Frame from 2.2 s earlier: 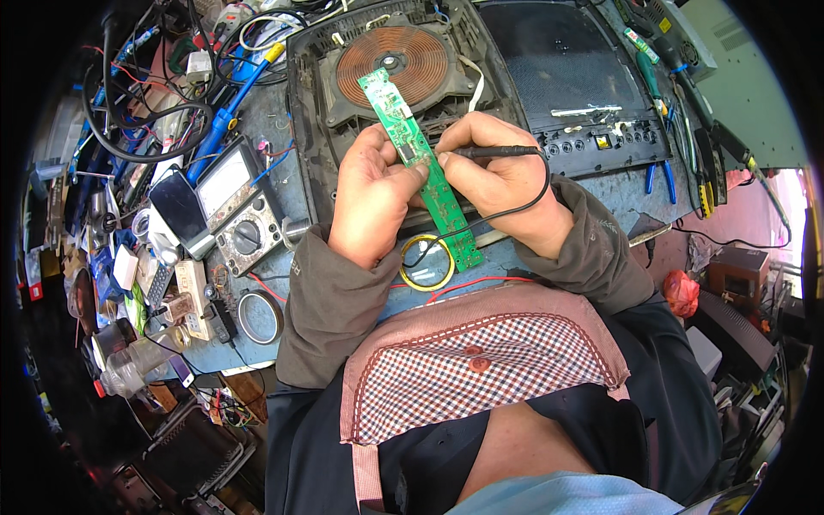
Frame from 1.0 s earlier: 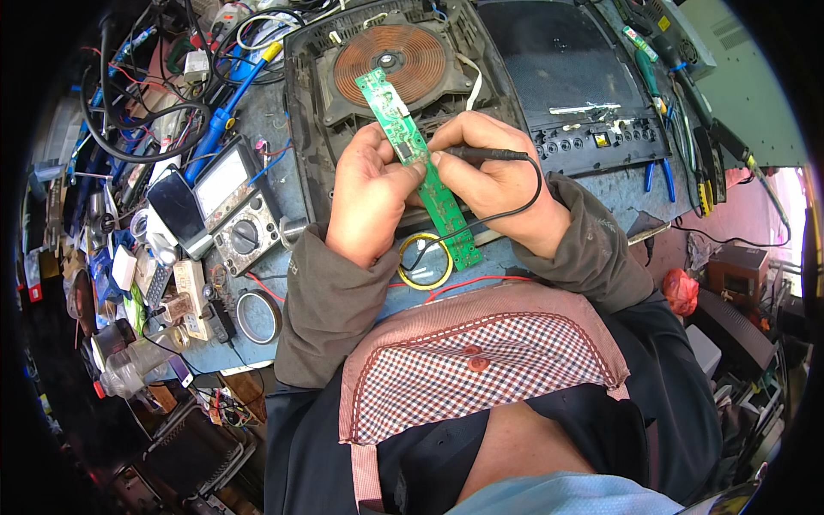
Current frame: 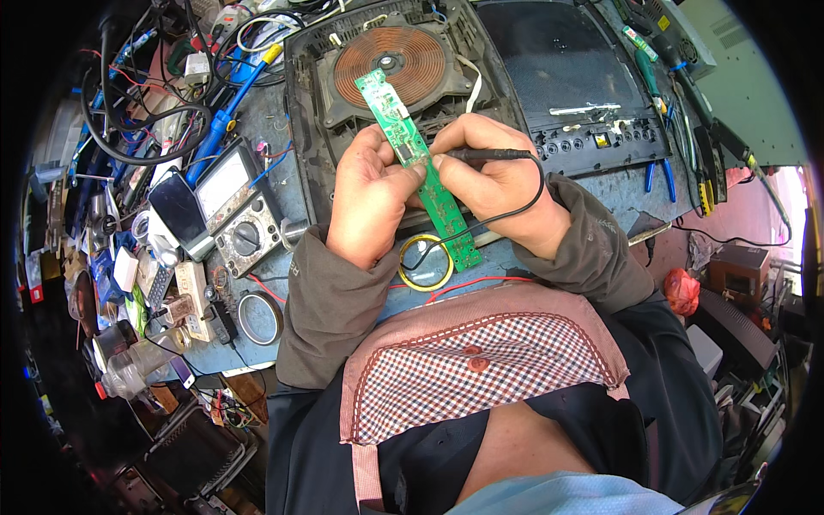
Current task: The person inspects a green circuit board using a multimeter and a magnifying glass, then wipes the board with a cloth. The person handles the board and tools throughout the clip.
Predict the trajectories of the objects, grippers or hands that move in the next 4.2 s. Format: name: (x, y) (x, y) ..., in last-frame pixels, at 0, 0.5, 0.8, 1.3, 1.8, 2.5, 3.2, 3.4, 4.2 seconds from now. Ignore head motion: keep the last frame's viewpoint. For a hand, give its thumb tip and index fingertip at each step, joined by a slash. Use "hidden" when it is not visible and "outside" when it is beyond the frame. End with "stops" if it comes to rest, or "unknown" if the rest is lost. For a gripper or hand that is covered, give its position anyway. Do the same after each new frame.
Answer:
green circuit board: (418, 166) (419, 166) (419, 166) (420, 167) (419, 167) (418, 167) (401, 165) (354, 135) (467, 152)
black multimeter probe: (483, 154) (482, 153) (482, 155) (486, 154) (486, 151) (484, 153) (492, 156) (505, 167) (549, 212)
pale green toothbrush: (690, 145) (690, 145) (690, 145) (690, 145) (690, 145) (690, 145) (690, 145) (690, 145) (692, 99)
left hand: (422, 166)/(416, 130) (421, 167)/(415, 131) (422, 165)/(416, 130) (422, 166)/(415, 130) (420, 168)/(415, 131) (419, 167)/(413, 130) (393, 154)/(387, 119) (329, 120)/(329, 96) (467, 157)/(457, 107)
right hand: (445, 162)/(443, 154) (443, 161)/(441, 151) (445, 163)/(441, 153) (444, 163)/(442, 154) (444, 161)/(444, 152) (443, 161)/(443, 155) (451, 155)/(450, 138) (488, 142)/(477, 102) (699, 111)/(698, 105)

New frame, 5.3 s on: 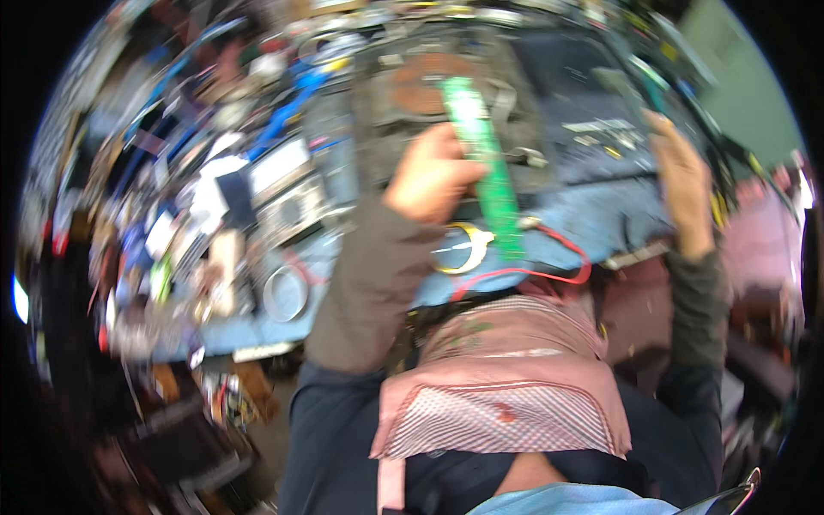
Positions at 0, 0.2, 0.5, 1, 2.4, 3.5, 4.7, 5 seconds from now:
green circuit board: (484, 162) (500, 164) (501, 170) (502, 169) (393, 98) (425, 128) (450, 135) (450, 136)
gold-rimmed magnifying glass: (458, 247) (458, 247) (458, 247) (458, 247) (458, 247) (423, 122) (406, 139) (403, 141)
pale green toothbrush: (593, 155) (555, 168) (538, 180) (532, 180) (704, 165) (704, 165) hidden hidden
left hand: (486, 170)/(492, 136) (499, 167)/(503, 135) (499, 172)/(505, 137) (500, 170)/(506, 132) (370, 102)/(368, 95) (417, 134)/(418, 116) (443, 146)/(425, 117) (440, 147)/(424, 119)
right hand: (658, 142)/(649, 114) (598, 202)/(584, 175) (581, 211)/(561, 186) (582, 210)/(559, 188) (581, 230)/(576, 221) (493, 130)/(481, 88) (496, 175)/(473, 135) (498, 180)/(473, 138)

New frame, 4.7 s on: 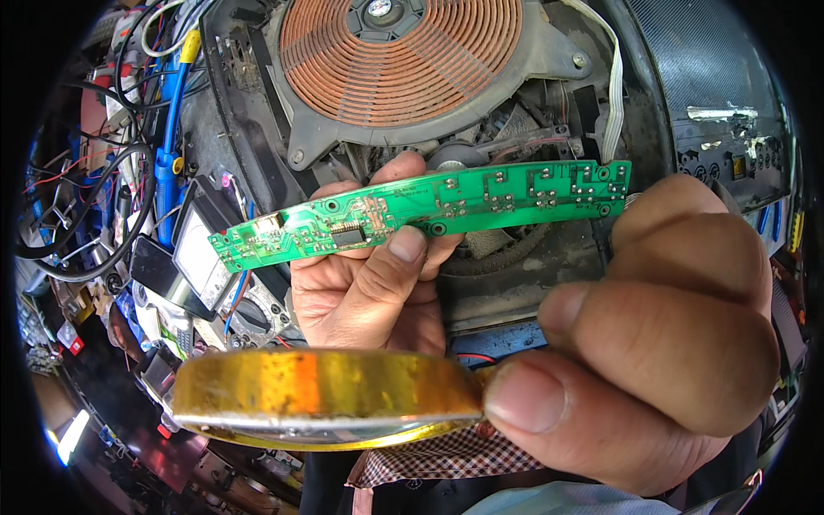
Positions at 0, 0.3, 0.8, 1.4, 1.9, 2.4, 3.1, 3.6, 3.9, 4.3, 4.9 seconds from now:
gold-rimmed magnifying glass: (328, 399) (327, 405) (326, 410) (319, 408) (322, 404) (315, 405) (315, 404) (316, 406) (317, 405) (308, 408) (305, 407)
right hand: (533, 385)/(481, 407) (534, 389)/(481, 408) (535, 379)/(493, 400) (537, 384)/(502, 400) (544, 374)/(512, 386) (544, 374)/(517, 379) (547, 369)/(526, 369) (545, 365)/(531, 361) (549, 361)/(538, 353) (555, 356)/(550, 344) (544, 342)/(537, 326)

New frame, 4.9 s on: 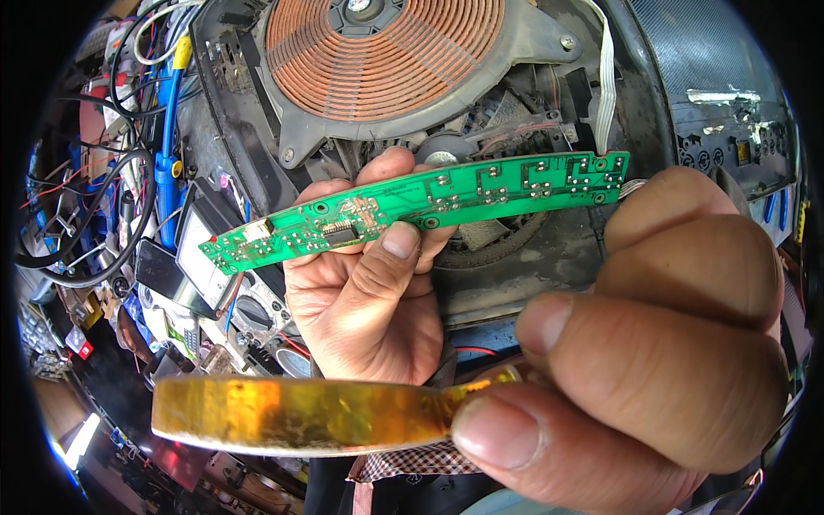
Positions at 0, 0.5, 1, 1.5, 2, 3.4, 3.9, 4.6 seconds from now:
green circuit board: (413, 201) (370, 196) (379, 142) (356, 121) (351, 127) (372, 128) stops
black multimeter probe: hidden hidden (636, 391) (636, 391) (621, 360) (480, 194) (470, 226) (465, 226)
gold-rimmed magnifying glass: (303, 415) (439, 372) (566, 309) (541, 313) stops
left hand: (398, 237)/(335, 171) (357, 210)/(347, 170) (367, 157)/(358, 131) (336, 144)/(325, 127) (340, 140)/(342, 113) (360, 158)/(369, 119) (359, 161)/(361, 121) (357, 160)/(359, 120)
right hand: (537, 349)/(524, 339) (551, 380)/(526, 403) (647, 310)/(658, 306) (631, 222)/(592, 207) (627, 334)/(633, 285) (390, 204)/(378, 163) (391, 235)/(379, 191) (392, 224)/(379, 183)

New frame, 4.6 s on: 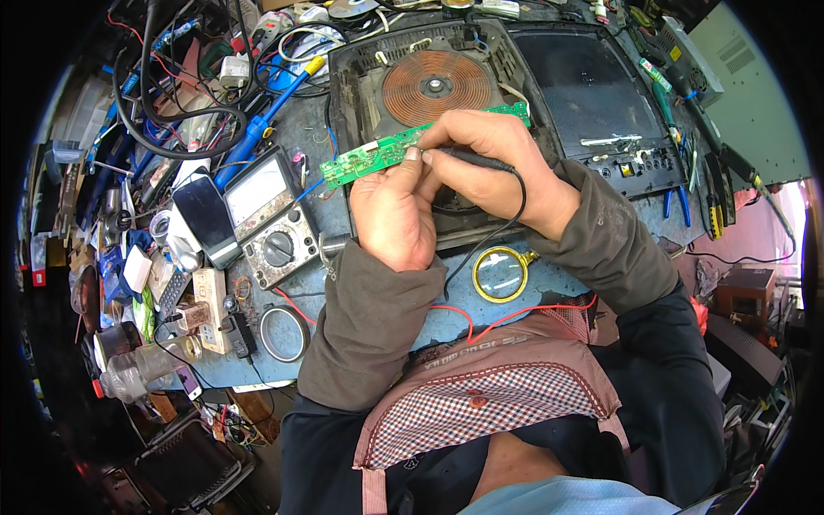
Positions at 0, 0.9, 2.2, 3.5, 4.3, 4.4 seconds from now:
black multimeter probe: (469, 157) (476, 149) (470, 153) (476, 150) stops

